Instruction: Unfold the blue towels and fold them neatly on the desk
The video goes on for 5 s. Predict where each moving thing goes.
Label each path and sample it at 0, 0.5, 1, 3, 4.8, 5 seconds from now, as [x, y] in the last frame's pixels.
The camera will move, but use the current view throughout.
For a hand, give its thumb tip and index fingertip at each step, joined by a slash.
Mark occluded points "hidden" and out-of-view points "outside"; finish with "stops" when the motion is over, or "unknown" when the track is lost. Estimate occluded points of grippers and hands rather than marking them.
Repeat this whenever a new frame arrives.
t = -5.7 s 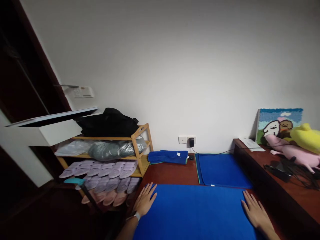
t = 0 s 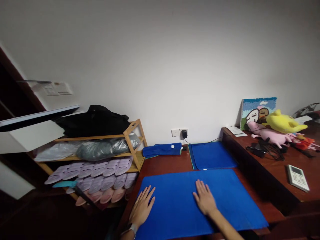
blue towel: [193, 202] [193, 202] [193, 202] [192, 200] [152, 207] [146, 209]
left hand: [153, 197]/[155, 187] [154, 197]/[155, 187] [154, 196]/[155, 186] [257, 218]/[262, 217] unknown
right hand: [193, 192]/[195, 182] [233, 191]/[233, 181] [182, 215]/[183, 197] [233, 169]/[230, 169] [147, 175]/[145, 175] [156, 166]/[155, 167]

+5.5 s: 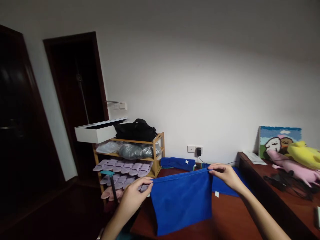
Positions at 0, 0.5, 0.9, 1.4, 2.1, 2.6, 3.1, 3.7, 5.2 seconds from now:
blue towel: [182, 200] [195, 208] [197, 209] [203, 221] [206, 208] [186, 210] stops
left hand: [150, 184]/[151, 184] [163, 181]/[162, 181] [163, 181]/[162, 182] [167, 186]/[164, 188] [176, 198]/[176, 203] [160, 220]/[159, 224] [159, 219]/[163, 218] [179, 209]/[182, 198] [192, 192]/[192, 185]
right hand: [209, 171]/[208, 170] [230, 182]/[228, 180] [237, 186]/[235, 183] [244, 191]/[243, 186] [205, 163]/[203, 161] [202, 216]/[201, 208] [209, 204]/[210, 196] [205, 197]/[209, 191] [206, 198]/[209, 192]

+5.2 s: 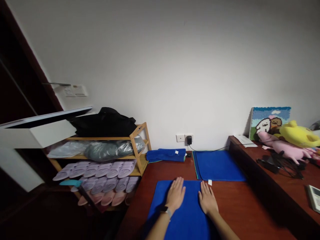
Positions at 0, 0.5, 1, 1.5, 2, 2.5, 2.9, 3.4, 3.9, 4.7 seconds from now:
left hand: [184, 188]/[183, 179] [175, 189]/[172, 181] [164, 189]/[162, 180] [198, 193]/[197, 183] [161, 192]/[158, 183] [161, 191]/[158, 182] [199, 205]/[198, 192] [158, 210]/[155, 197] [163, 210]/[163, 196] [158, 224]/[156, 208]
right hand: [199, 192]/[201, 183] [199, 192]/[202, 183] [199, 191]/[201, 182] [199, 191]/[201, 182] [199, 191]/[201, 182] [199, 199]/[202, 190] [200, 202]/[202, 191] [200, 200]/[203, 190] [201, 217]/[205, 203] [201, 217]/[205, 204]

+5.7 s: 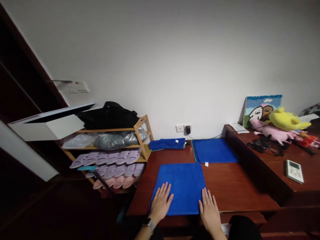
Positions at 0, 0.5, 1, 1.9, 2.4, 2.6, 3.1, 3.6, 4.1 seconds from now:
left hand: [172, 195]/[171, 184] [160, 198]/[158, 186] [165, 188]/[163, 180] [168, 171]/[165, 165] [168, 170]/[166, 163] [184, 171]/[184, 164] [168, 171]/[166, 165] [181, 174]/[180, 166] [169, 170]/[168, 163]
right hand: [199, 201]/[201, 190] [196, 179]/[198, 172] [194, 170]/[197, 163] stops

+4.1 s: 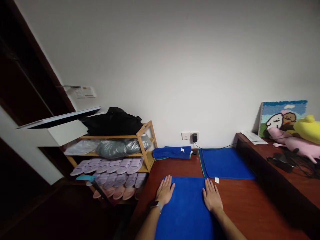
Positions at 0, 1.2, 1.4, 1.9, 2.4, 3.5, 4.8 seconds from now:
left hand: [175, 184]/[173, 176] [172, 183]/[169, 176] [172, 183]/[169, 175] [197, 195]/[195, 184] [170, 194]/[166, 184] [183, 202]/[180, 190] [176, 218]/[174, 202]

